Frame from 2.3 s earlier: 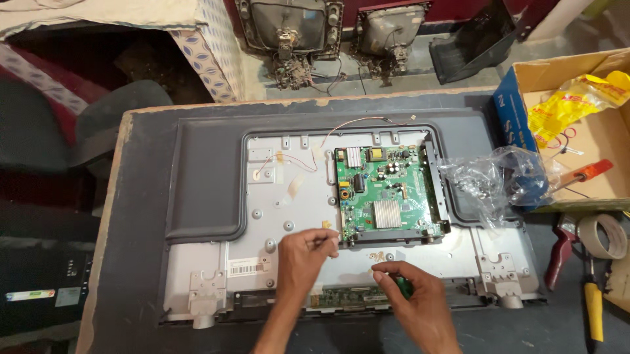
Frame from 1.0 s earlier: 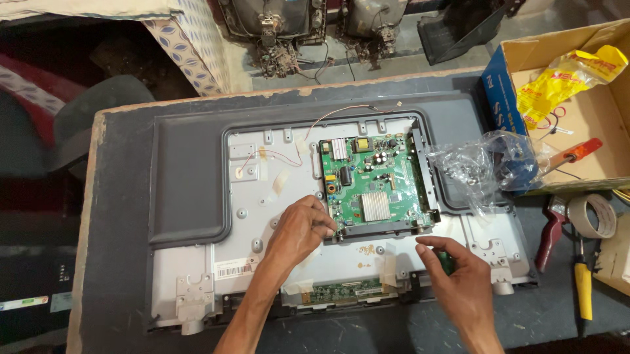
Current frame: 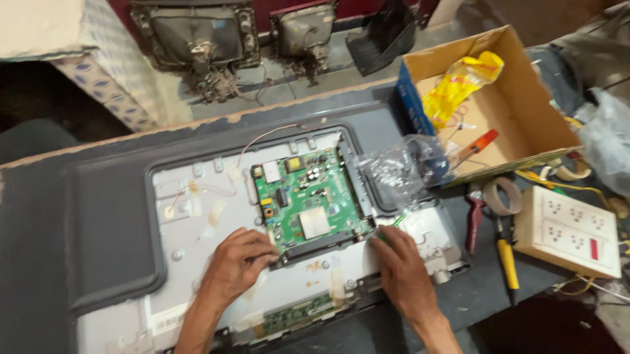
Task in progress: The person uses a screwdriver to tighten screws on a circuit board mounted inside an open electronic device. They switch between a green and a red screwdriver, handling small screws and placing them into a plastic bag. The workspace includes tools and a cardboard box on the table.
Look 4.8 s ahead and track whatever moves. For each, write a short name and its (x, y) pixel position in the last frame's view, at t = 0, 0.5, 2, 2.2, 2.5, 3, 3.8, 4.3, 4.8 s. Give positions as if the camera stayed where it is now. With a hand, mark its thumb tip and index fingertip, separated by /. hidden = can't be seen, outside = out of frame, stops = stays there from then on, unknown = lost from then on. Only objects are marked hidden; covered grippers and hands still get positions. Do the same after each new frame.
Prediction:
red-handled screwdriver: (476, 147) (482, 146) hidden (509, 174) (375, 217) (332, 223) (311, 231) (289, 232) (274, 227)
left hand: (271, 258)/(275, 251) (271, 259)/(274, 252) (273, 255)/(277, 250) (277, 256)/(279, 250) (280, 259)/(282, 250) (276, 260)/(280, 252) (273, 258)/(278, 251) (274, 259)/(278, 250) (280, 251)/(280, 238)
right hand: (385, 259)/(374, 239) (489, 141)/(509, 131) unknown

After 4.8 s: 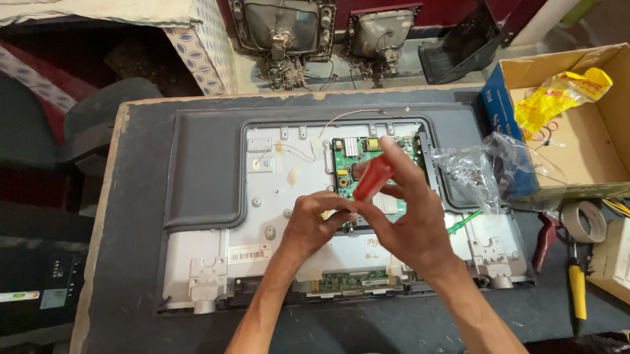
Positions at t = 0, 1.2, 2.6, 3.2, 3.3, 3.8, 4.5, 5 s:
red-handled screwdriver: (370, 183) (381, 174) (388, 187) (396, 184) (395, 179) (358, 185) (370, 177) (383, 189)
left hand: (352, 217)/(355, 205) (343, 218)/(354, 206) (340, 234)/(341, 218) (340, 230)/(340, 219) (339, 231)/(339, 219) (337, 230)/(339, 219) (336, 225)/(336, 206) (355, 215)/(355, 207)
right hand: (354, 206)/(386, 143) (352, 204)/(345, 191) (360, 206)/(357, 197) (358, 207)/(354, 198) (356, 205)/(353, 198) (338, 209)/(340, 195) (347, 207)/(344, 197) (370, 201)/(378, 143)

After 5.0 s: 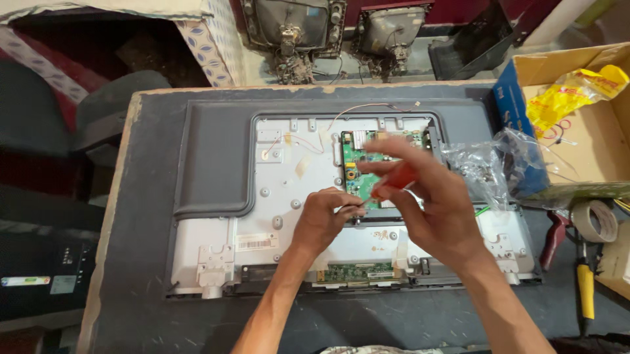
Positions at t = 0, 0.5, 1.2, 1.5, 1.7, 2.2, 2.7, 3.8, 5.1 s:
red-handled screwdriver: (392, 183) (378, 178) (367, 173) (371, 173) (371, 177) (371, 172) (365, 177) outside (607, 160)
left hand: (362, 210)/(362, 202) (334, 216)/(345, 191) (332, 225)/(337, 196) (331, 226)/(337, 197) (331, 223)/(336, 195) (326, 221)/(337, 196) (326, 222)/(338, 197) (341, 231)/(334, 195) (478, 199)/(478, 169)
right hand: (379, 194)/(389, 136) (371, 190)/(367, 143) (358, 194)/(359, 140) (355, 191)/(367, 138) (352, 197)/(369, 140) (359, 187)/(365, 141) (357, 193)/(360, 148) outside (584, 187)/(592, 176)

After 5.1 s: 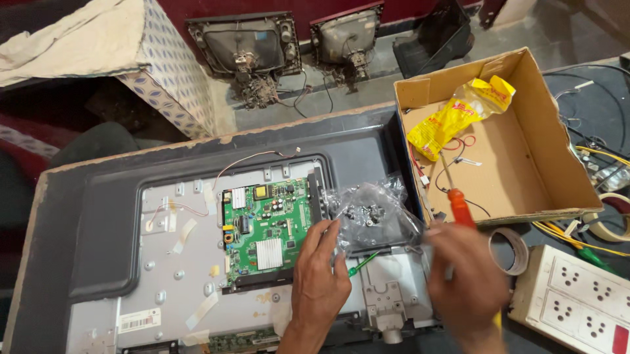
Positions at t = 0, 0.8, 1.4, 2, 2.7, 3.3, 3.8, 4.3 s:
red-handled screwdriver: (458, 205) (428, 202) stops
left hand: (339, 256)/(336, 222) (341, 260)/(344, 222) (343, 259)/(344, 220) (309, 299)/(294, 252) outside/(262, 346) outside outside outside
right hand: (430, 241)/(426, 233) (387, 224)/(378, 197) (393, 225)/(390, 203) (407, 259)/(400, 238) outside/(461, 349) (430, 339)/(449, 333) (436, 312)/(449, 311) (449, 337)/(460, 329)

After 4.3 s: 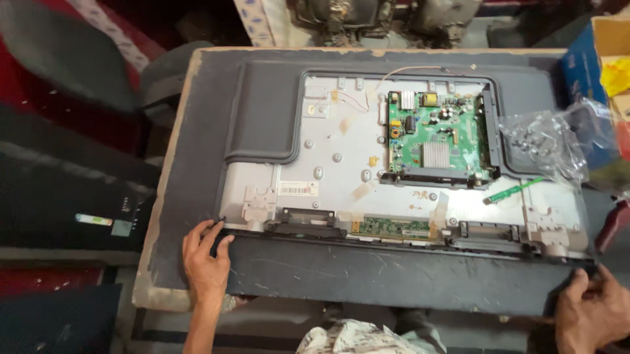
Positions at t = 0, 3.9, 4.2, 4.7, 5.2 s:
small round container of screws: hidden hidden (448, 221) (388, 202) (385, 197)
left hand: (230, 238)/(218, 222) (435, 238)/(430, 217) (463, 244)/(452, 197) (396, 215)/(383, 179) (387, 210)/(380, 177)

